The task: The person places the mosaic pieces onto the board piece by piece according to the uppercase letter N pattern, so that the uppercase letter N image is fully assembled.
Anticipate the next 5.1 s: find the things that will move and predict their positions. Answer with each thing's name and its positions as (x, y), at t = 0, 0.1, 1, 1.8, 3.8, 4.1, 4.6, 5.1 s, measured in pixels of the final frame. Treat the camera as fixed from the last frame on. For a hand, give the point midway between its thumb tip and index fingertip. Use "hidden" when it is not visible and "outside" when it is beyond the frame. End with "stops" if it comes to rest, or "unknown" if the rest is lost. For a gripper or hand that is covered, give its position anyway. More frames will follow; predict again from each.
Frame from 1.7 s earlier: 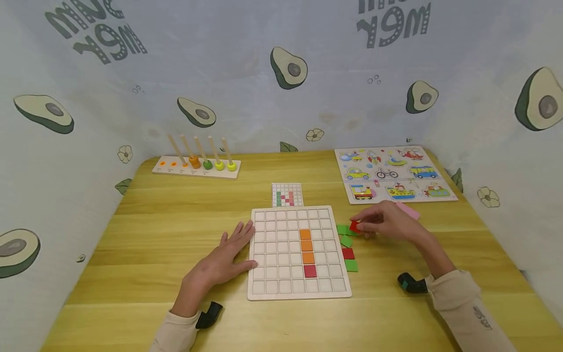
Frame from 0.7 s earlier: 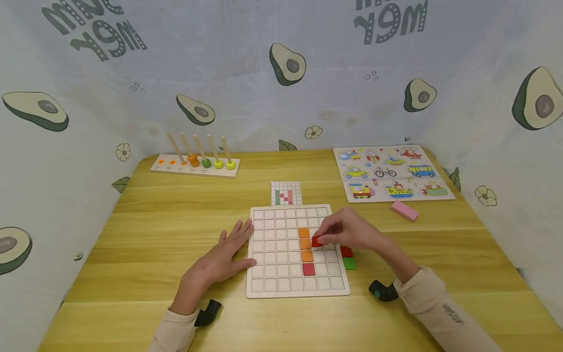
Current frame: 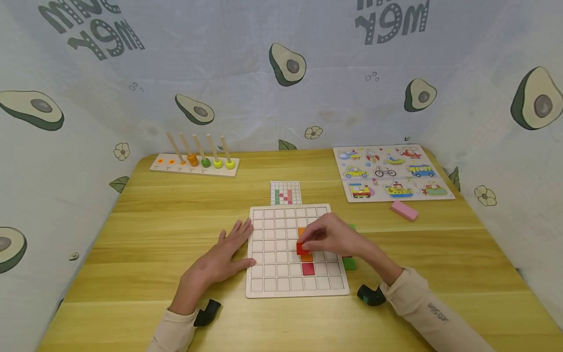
right hand: (311, 248) (310, 251) (302, 257) (308, 247) (358, 252) stops

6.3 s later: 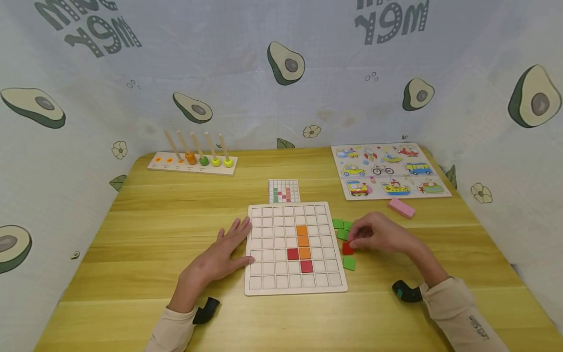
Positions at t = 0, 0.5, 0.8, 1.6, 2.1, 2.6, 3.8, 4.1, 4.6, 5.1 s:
red square tile: (347, 248) (342, 243) (331, 238) (300, 232) (285, 235) (281, 240) stops
right hand: (361, 247) (357, 241) (344, 236) (313, 230) (297, 234) (293, 238) (291, 242) (293, 240) (328, 217) (350, 220)

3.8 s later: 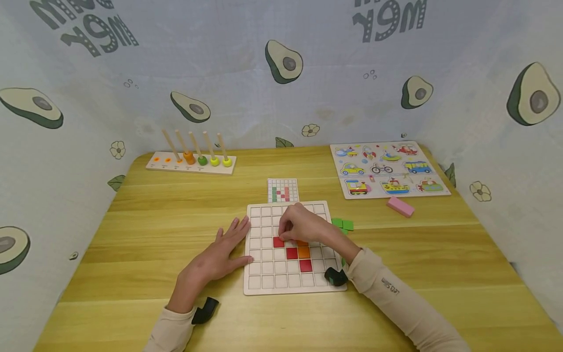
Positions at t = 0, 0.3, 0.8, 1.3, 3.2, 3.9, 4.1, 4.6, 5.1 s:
green square tile: (337, 222) (337, 222) (337, 222) (337, 222) (337, 221) (337, 217) (335, 215) (321, 211) (304, 211)
right hand: (290, 241) (292, 239) (327, 216) (349, 218) (349, 221) (348, 214) (346, 211) (332, 208) (315, 209)

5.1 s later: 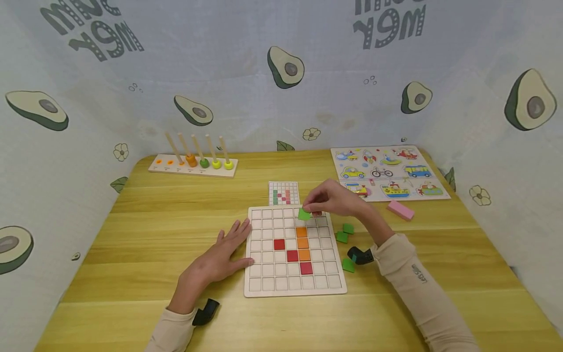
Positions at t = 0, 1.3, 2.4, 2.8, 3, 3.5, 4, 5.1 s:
green square tile: (304, 214) (272, 228) (267, 234) stops
right hand: (316, 212) (281, 225) (276, 232) (276, 233) (275, 232) (284, 223) (310, 218) (355, 227)

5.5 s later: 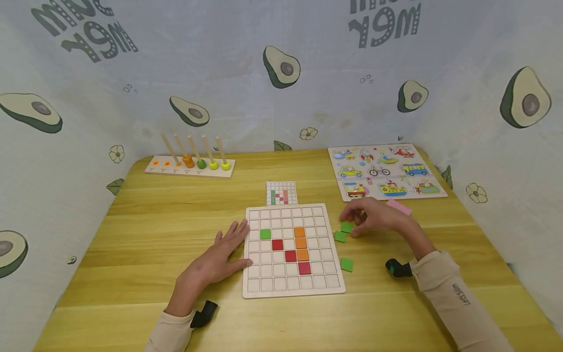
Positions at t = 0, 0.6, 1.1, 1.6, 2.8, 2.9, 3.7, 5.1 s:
green square tile: (347, 228) (346, 228) (343, 229) (344, 230) (342, 227) (342, 226) (319, 232) (271, 242)
right hand: (357, 229) (358, 230) (358, 231) (359, 232) (356, 225) (355, 225) (332, 229) (283, 240)

